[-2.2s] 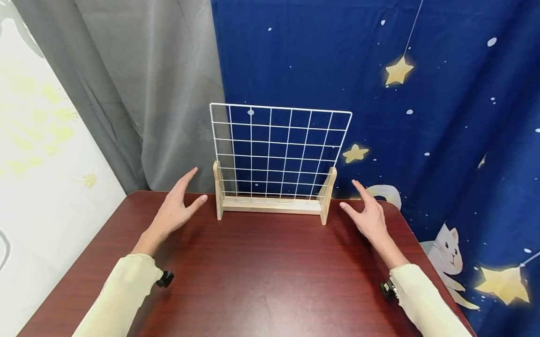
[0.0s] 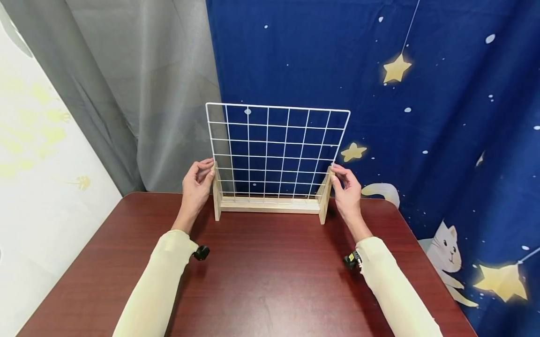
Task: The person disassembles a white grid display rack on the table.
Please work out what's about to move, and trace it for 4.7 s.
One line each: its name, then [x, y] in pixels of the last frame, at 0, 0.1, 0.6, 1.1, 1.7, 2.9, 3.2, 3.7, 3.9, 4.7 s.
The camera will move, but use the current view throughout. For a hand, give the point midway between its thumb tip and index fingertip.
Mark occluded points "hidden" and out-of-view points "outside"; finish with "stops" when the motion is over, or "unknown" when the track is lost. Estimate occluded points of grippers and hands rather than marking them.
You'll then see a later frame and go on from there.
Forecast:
white wire grid panel: [275, 156] [275, 157] [275, 157] [273, 161] [271, 168] stops
wooden rack base: [270, 205] [270, 205] [269, 205] [268, 210] [266, 218] stops
left hand: [207, 170] [206, 170] [206, 171] [202, 178] [197, 187] stops
right hand: [328, 172] [328, 172] [328, 173] [326, 175] [327, 181] [315, 184] [294, 184] [262, 184] [256, 182] [253, 174]

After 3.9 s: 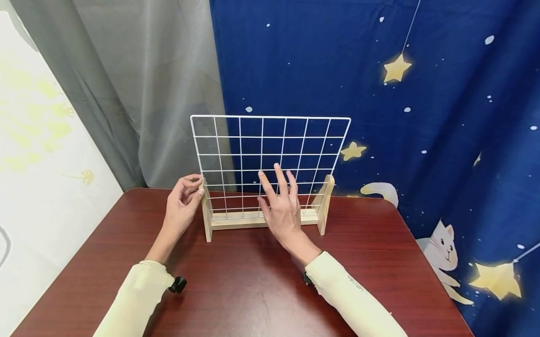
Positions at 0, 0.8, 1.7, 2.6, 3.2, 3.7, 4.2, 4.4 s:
white wire grid panel: [270, 169] [270, 170] [271, 170] [271, 150] [268, 138] [269, 126] [271, 113] [274, 103]
right hand: [255, 184] [252, 176] [254, 175] [252, 155] [251, 144] [251, 134] [252, 120] [253, 112]

